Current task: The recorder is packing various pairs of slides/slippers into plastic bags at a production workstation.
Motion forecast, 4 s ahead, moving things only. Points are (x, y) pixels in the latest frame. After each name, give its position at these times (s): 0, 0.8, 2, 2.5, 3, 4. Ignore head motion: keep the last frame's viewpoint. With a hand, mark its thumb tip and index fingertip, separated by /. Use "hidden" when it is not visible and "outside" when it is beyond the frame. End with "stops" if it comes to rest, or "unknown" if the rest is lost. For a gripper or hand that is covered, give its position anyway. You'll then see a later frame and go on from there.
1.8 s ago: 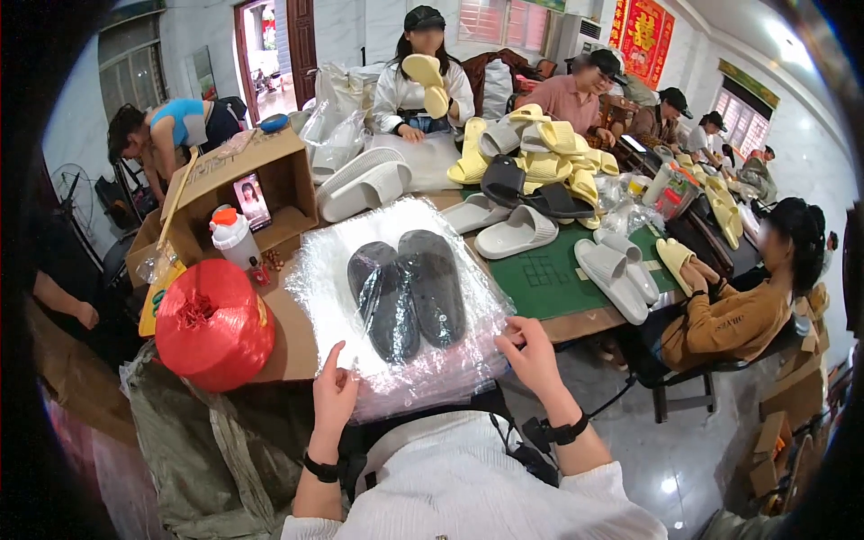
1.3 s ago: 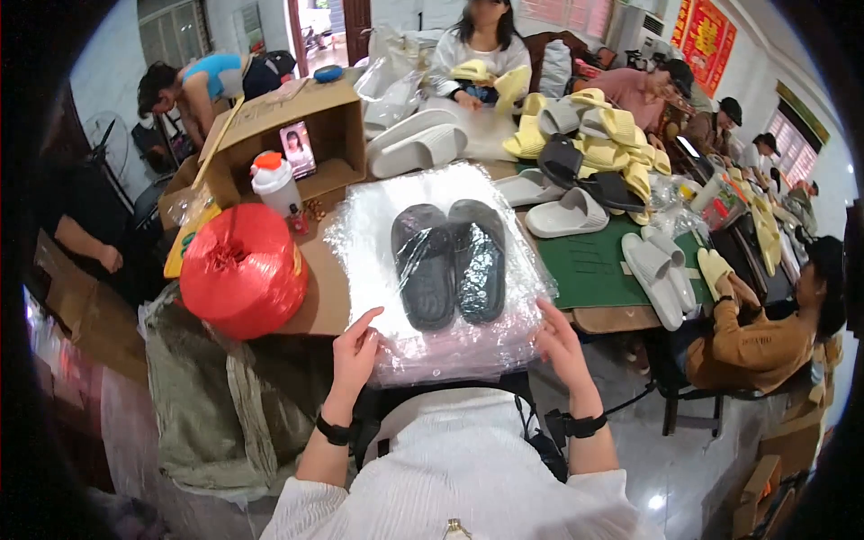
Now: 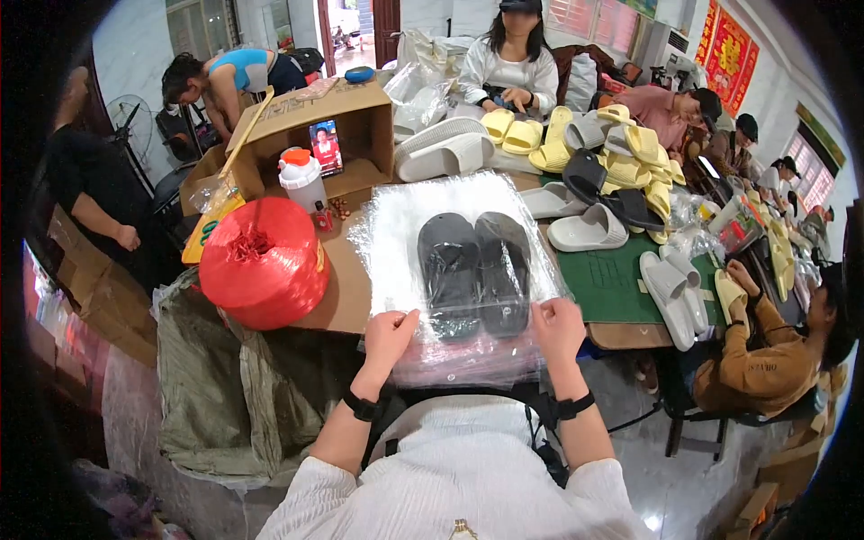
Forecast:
pair of black slides: (474, 273) (478, 266) (513, 252) (332, 252) (203, 357) hidden
clear plastic bag: (473, 270) (479, 266) (516, 251) (341, 256) (206, 359) hidden
left hand: (416, 312)/(403, 332) (459, 309)/(421, 285) (472, 333)/(470, 303) (336, 354)/(325, 329) (224, 373)/(214, 373) (397, 318)/(397, 296)
right hand: (537, 307)/(546, 309) (503, 318)/(516, 308) (516, 329)/(546, 300) (511, 343)/(519, 319) (520, 325)/(525, 320) (511, 329)/(519, 327)

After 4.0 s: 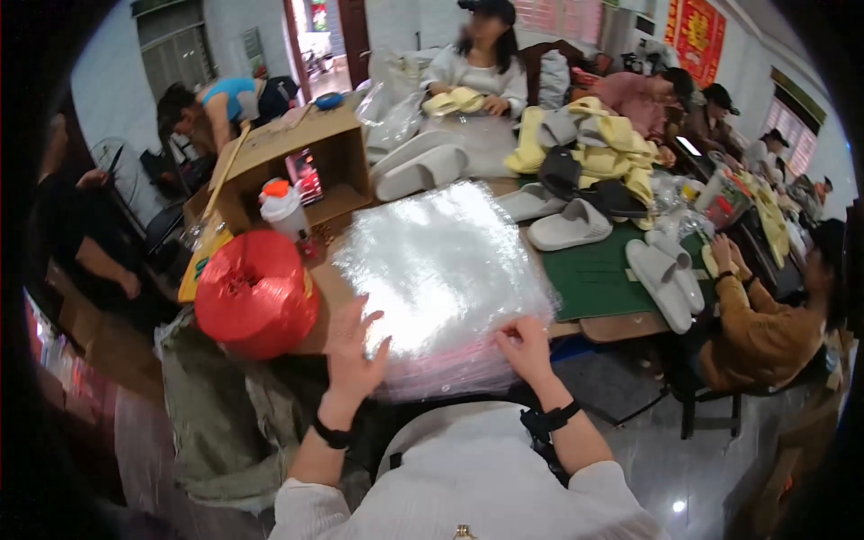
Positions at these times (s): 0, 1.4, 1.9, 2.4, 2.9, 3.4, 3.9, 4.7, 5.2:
pair of light grey slides: (555, 216) (560, 218) (561, 235) (567, 233) (584, 277) (570, 259) (587, 290) (596, 338) (580, 345)
left hand: (383, 337)/(380, 316) (448, 340)/(443, 313) (447, 340)/(442, 312) (448, 341)/(444, 315) (448, 338)/(441, 312) (448, 339)/(442, 312) (457, 351)/(445, 309) (439, 329)/(444, 317) (454, 369)/(456, 324)
right hand: (499, 334)/(507, 331) (530, 241)/(531, 236) (564, 261)/(571, 258) (559, 225)/(573, 224) (588, 271)/(596, 264) (575, 256)/(590, 254) (597, 295)/(606, 300) (606, 350)/(614, 329) (589, 355)/(599, 329)

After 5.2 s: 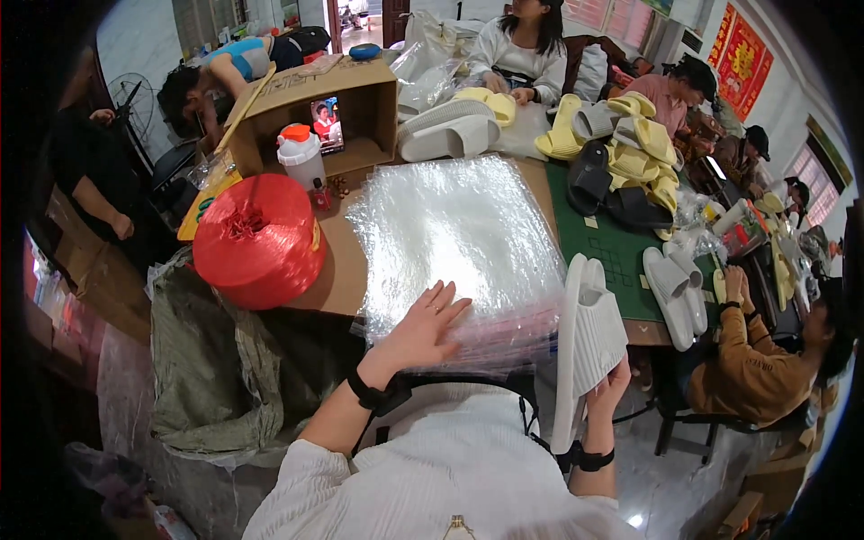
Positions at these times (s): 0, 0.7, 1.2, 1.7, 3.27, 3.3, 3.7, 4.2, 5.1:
pair of light grey slides: (589, 344) (572, 348) (500, 356) (524, 344) (468, 254) (468, 254) (468, 254) (465, 257) (472, 258)
left hand: (457, 346)/(467, 301) (443, 288)/(463, 284) (463, 289)/(472, 286) (487, 318)/(505, 294) (423, 324)/(418, 329) (421, 326)/(421, 329) (382, 296)/(371, 287) (403, 308)/(404, 315) (433, 295)/(417, 300)
right hand: (596, 356)/(609, 331) (580, 358)/(588, 335) (530, 372)/(532, 350) (524, 351)/(534, 351) (559, 284)/(559, 288) (553, 285)/(553, 291) (549, 295)/(545, 300) (554, 292)/(550, 298) (510, 299)/(528, 289)

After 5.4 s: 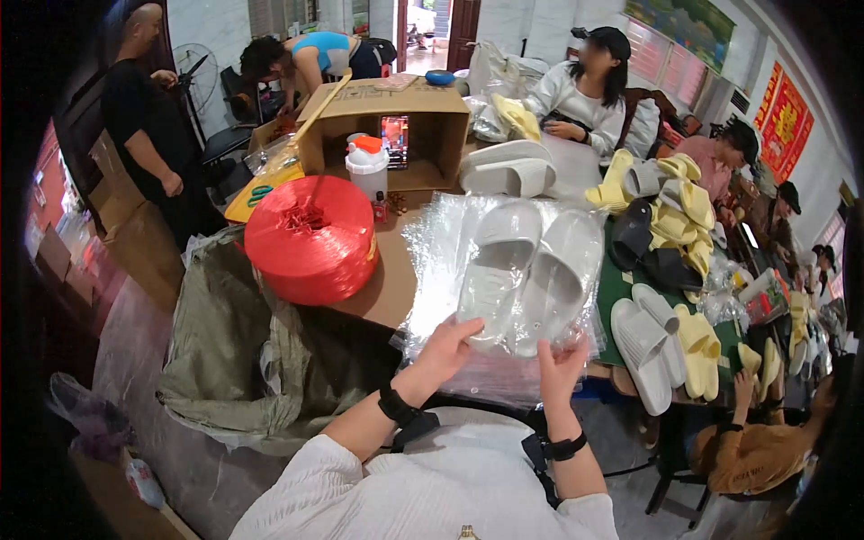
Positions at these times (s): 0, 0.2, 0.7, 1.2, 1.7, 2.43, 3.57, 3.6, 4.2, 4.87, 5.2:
pair of light grey slides: (531, 277) (535, 258) (211, 214) (269, 359) hidden hidden hidden hidden hidden hidden hidden
clear plastic bag: (531, 277) (536, 258) (203, 209) (270, 359) hidden hidden hidden hidden hidden hidden hidden
pair of light grey slides: (648, 346) (648, 346) (648, 346) (648, 346) (648, 346) (648, 346) (623, 320) (621, 322) (620, 351) (522, 405) (538, 394)
left hand: (477, 327)/(479, 314) (489, 344)/(498, 330) (249, 315)/(240, 308) (264, 395)/(262, 401) (246, 422)/(241, 421) (345, 347)/(343, 328) (480, 357)/(491, 326) (479, 357)/(490, 326) (481, 344)/(490, 321) (498, 313)/(502, 307) (505, 324)/(513, 313)
right hand: (540, 342)/(566, 325) (526, 343)/(564, 325) (558, 334)/(573, 317) (556, 339)/(562, 333) (556, 341)/(559, 339) (565, 346)/(569, 336) (633, 324)/(640, 326) (630, 324)/(637, 327) (629, 353)/(633, 359) (552, 416)/(553, 398) (561, 398)/(562, 388)

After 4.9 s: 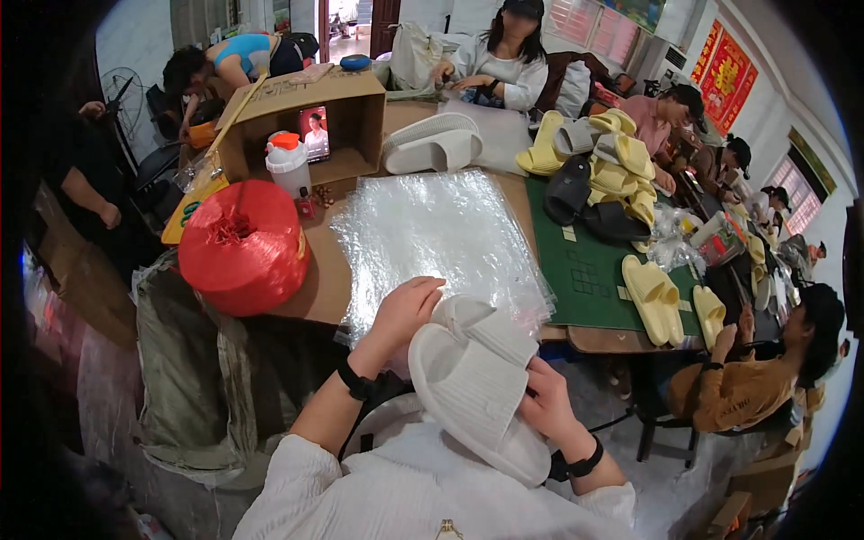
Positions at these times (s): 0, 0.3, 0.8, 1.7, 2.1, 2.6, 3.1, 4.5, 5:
pair of light grey slides: (479, 382) (495, 367) (475, 318) (445, 275) (445, 275) (445, 275) (445, 275) (452, 271) (462, 261)
clear plastic bag: (439, 256) (439, 257) (440, 264) (446, 281) (445, 285) (444, 288) (443, 287) (450, 271) (460, 260)
left hand: (438, 292)/(442, 284) (447, 302)/(455, 289) (482, 331)/(497, 308) (372, 343)/(366, 302) (373, 342)/(369, 305) (368, 357)/(374, 320) (373, 362)/(388, 347) (406, 301)/(386, 309) (429, 308)/(412, 300)
right hand: (514, 388)/(511, 370) (520, 368)/(519, 357) (488, 321)/(491, 315) (474, 387)/(473, 370) (516, 342)/(526, 324) (533, 347)/(536, 319) (510, 363)/(506, 349) (474, 310)/(511, 287) (481, 312)/(517, 290)

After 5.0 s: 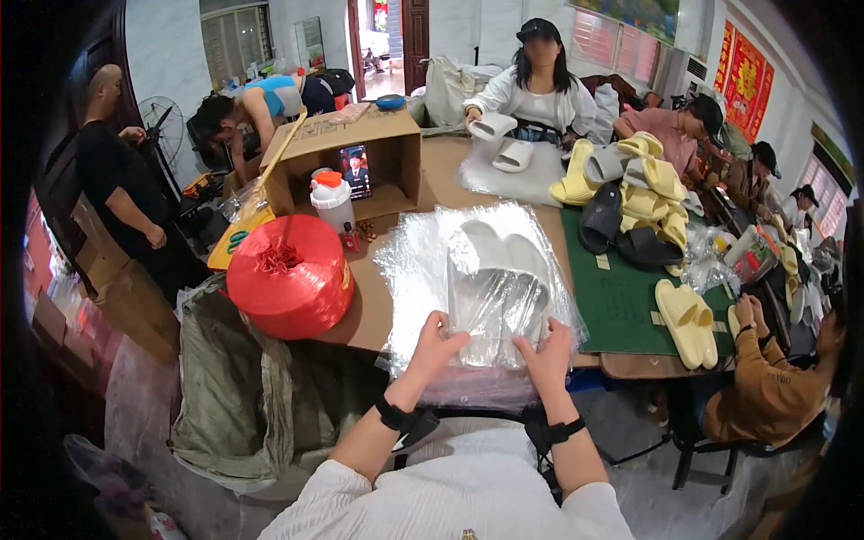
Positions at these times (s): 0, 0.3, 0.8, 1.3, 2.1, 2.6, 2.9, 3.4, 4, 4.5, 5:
pair of light grey slides: (498, 292) (512, 293) (513, 295) (154, 287) (276, 403) hidden hidden hidden hidden hidden hidden
clear plastic bag: (498, 292) (512, 293) (516, 295) (154, 287) (277, 403) hidden hidden hidden hidden hidden hidden
pair of yellow slides: (574, 178) (574, 178) (574, 178) (574, 178) (574, 178) (574, 178) (574, 178) (574, 178) (575, 171) (575, 198) (568, 245)
single black slide: (601, 217) (601, 217) (601, 217) (601, 217) (601, 217) (601, 217) (601, 217) (601, 217) (601, 217) (601, 217) (613, 268)
left hand: (466, 336)/(451, 329) (459, 345)/(450, 317) (473, 366)/(474, 348) (203, 353)/(190, 348) (292, 407)/(291, 411) (264, 381)/(252, 384) (404, 348)/(399, 321) (457, 342)/(455, 316) (451, 361)/(451, 332) (452, 360)/(452, 331) (452, 354)/(453, 323)
right hand: (516, 341)/(552, 319) (527, 348)/(558, 324) (511, 350)/(531, 330) (549, 337)/(552, 335) (541, 340)/(547, 342) (540, 341)/(545, 341) (529, 343)/(536, 343) (536, 341)/(540, 341) (585, 197)/(593, 190) (579, 216)/(591, 217) (598, 255)/(601, 252)

